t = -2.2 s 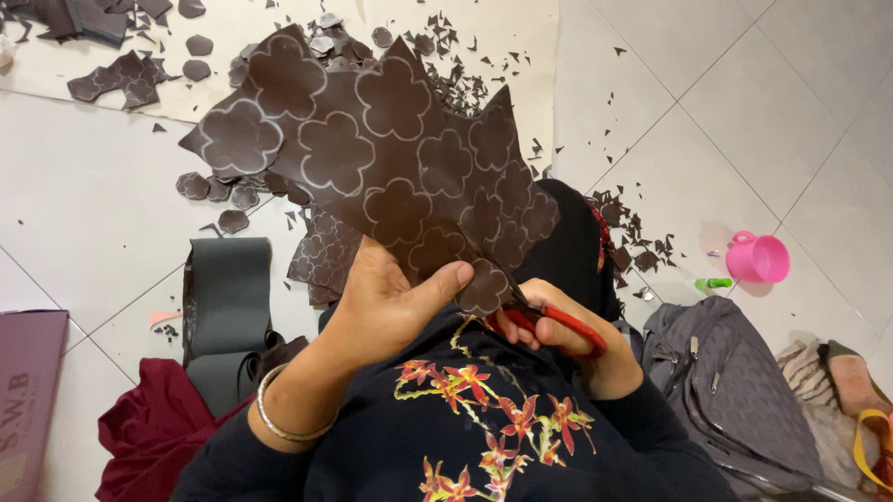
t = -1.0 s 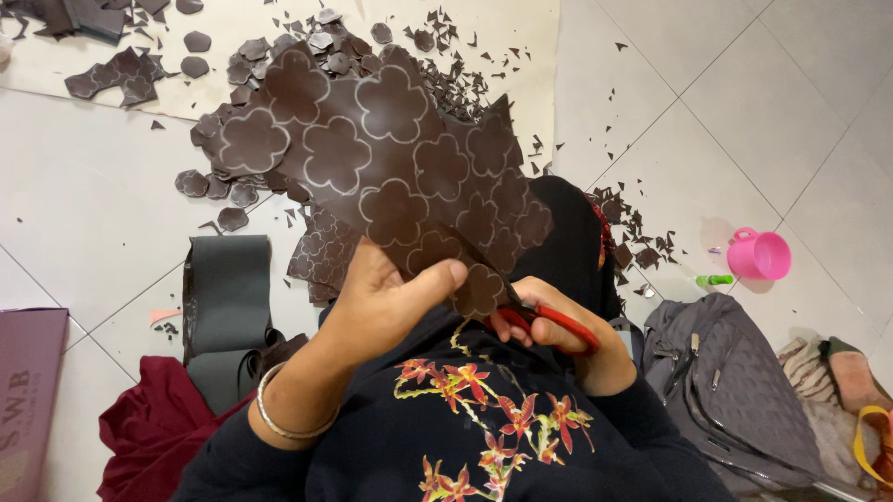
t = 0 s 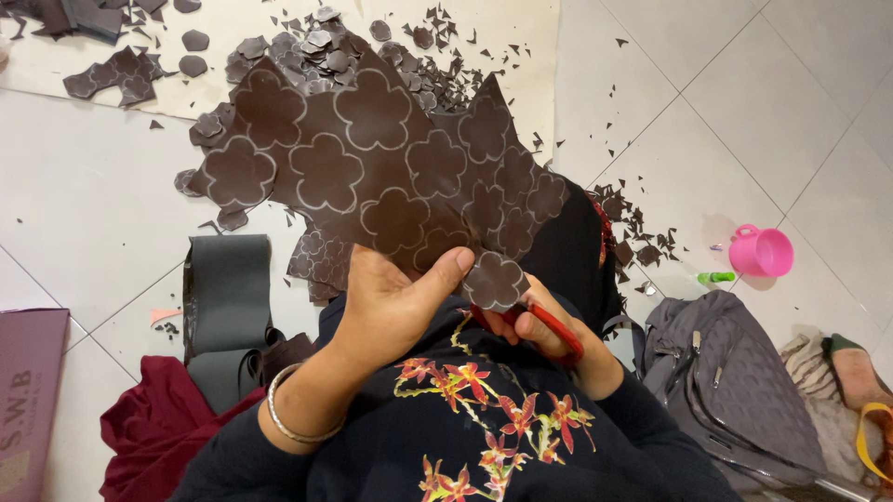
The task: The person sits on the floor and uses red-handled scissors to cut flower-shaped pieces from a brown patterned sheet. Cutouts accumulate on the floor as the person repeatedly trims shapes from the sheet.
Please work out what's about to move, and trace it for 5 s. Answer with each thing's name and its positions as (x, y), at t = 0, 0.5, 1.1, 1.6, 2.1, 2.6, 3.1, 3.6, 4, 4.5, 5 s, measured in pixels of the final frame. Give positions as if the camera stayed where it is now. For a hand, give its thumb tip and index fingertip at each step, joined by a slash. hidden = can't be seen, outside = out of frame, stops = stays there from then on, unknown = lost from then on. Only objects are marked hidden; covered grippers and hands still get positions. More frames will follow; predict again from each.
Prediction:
brown sheet with flower outlines: (388, 176) (392, 173) (401, 166) (408, 164) (425, 155) (453, 153) (476, 170) (472, 171) (477, 171) (480, 179) (483, 182)
left hand: (466, 253)/(462, 234) (468, 256)/(472, 248) (463, 249)/(459, 216) (469, 258)/(465, 228) (467, 259)/(450, 183) (469, 240)/(451, 187) (476, 247)/(456, 163) (477, 257)/(428, 148) (486, 260)/(423, 150) (487, 267)/(429, 156) (490, 270)/(435, 162)
right hand: (534, 324)/(499, 326) (533, 323)/(506, 323) (522, 328)/(504, 321) (515, 335)/(506, 324) (526, 330)/(484, 314) (507, 330)/(487, 320) (510, 335)/(477, 319) (515, 342)/(479, 329) (513, 343)/(478, 324) (517, 350)/(473, 323) (514, 352)/(478, 328)

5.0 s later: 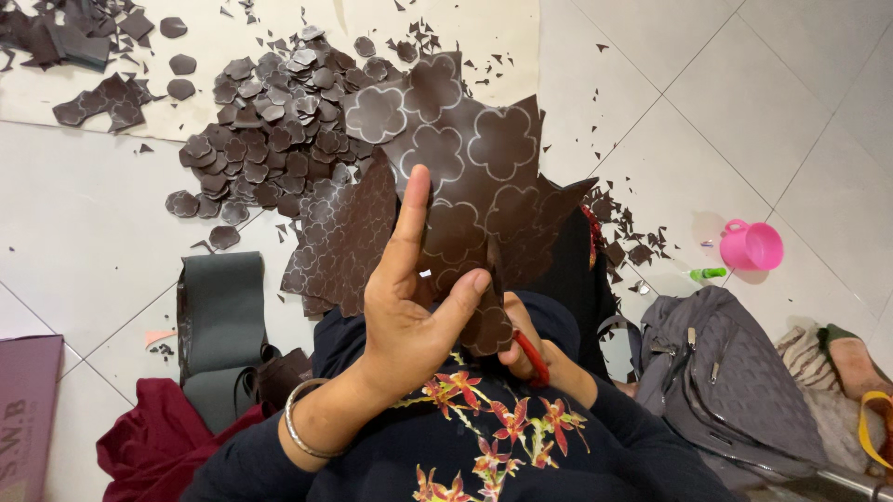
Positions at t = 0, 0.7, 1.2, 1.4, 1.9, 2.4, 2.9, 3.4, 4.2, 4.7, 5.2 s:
red-handled scissors: (515, 332) (514, 331) (511, 329) (507, 328) (511, 327) (514, 321) (510, 314) stops
brown sheet with flower outlines: (467, 191) (451, 189) (450, 185) (451, 186) (462, 184) (476, 184) (477, 179) (475, 171) (464, 170) (472, 171) (488, 182)
left hand: (479, 277)/(419, 174) (464, 261)/(407, 176) (457, 259)/(402, 173) (458, 260)/(402, 172) (465, 274)/(409, 165) (461, 270)/(468, 250) (458, 266)/(469, 191) (460, 264)/(466, 181) (459, 248)/(451, 166) (457, 259)/(459, 170) (471, 272)/(475, 177)
right hand: (509, 358)/(473, 335) (517, 359)/(485, 349) (518, 357)/(476, 340) (520, 355)/(470, 338) (521, 358)/(460, 327) (517, 349)/(457, 311) (520, 349)/(489, 323) (511, 343)/(464, 307) (524, 341)/(496, 341) (537, 338)/(498, 348) (529, 343)/(496, 340)

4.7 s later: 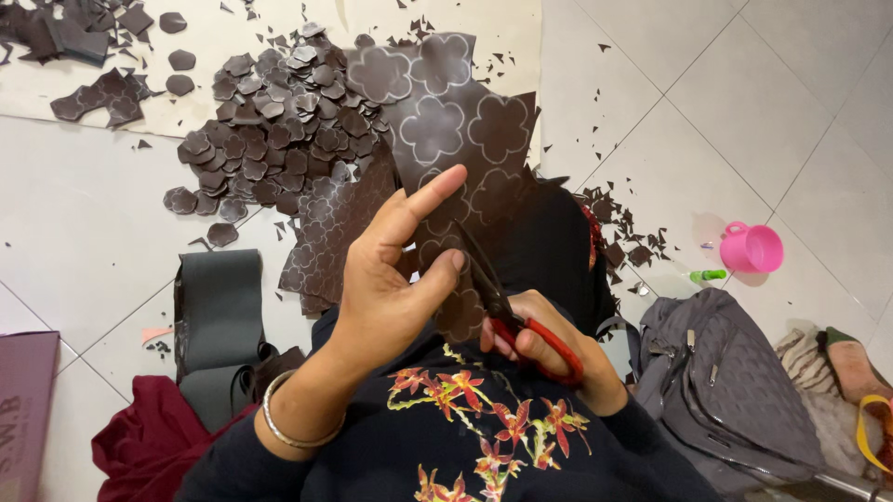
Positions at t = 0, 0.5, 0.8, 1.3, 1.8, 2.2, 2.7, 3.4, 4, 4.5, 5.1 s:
red-handled scissors: (504, 311) (503, 314) (504, 315) (507, 314) (511, 304) (508, 300) (488, 283) (501, 295) (506, 300) (510, 302) (498, 302)
brown sheet with flower outlines: (472, 170) (488, 181) (490, 182) (494, 186) (503, 186) (512, 184) (492, 168) (506, 196) (514, 209) stops
left hand: (456, 258)/(459, 169) (470, 271)/(475, 176) (474, 274)/(478, 176) (469, 279)/(480, 181) (467, 282)/(490, 189) (455, 281)/(490, 198) (445, 226)/(445, 185) (451, 249)/(458, 187) (447, 259)/(465, 200) stops
right hand: (535, 339)/(496, 348) (528, 344)/(495, 341) (533, 347)/(504, 341) (531, 348)/(504, 340) (539, 345)/(513, 338) (525, 339)/(512, 331) (488, 313)/(476, 311) (531, 329)/(488, 332) (536, 329)/(494, 340) (536, 332)/(497, 340) (524, 333)/(497, 340)

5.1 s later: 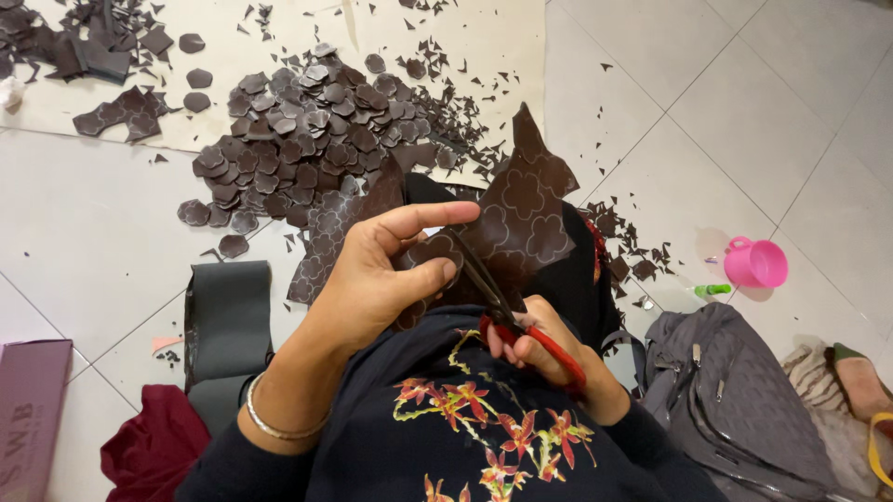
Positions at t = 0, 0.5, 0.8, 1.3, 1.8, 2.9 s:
right hand: (530, 346)/(502, 352) (547, 337)/(498, 361) (539, 337)/(494, 353) (545, 346)/(499, 361) (521, 360)/(504, 356) (527, 356)/(508, 359)

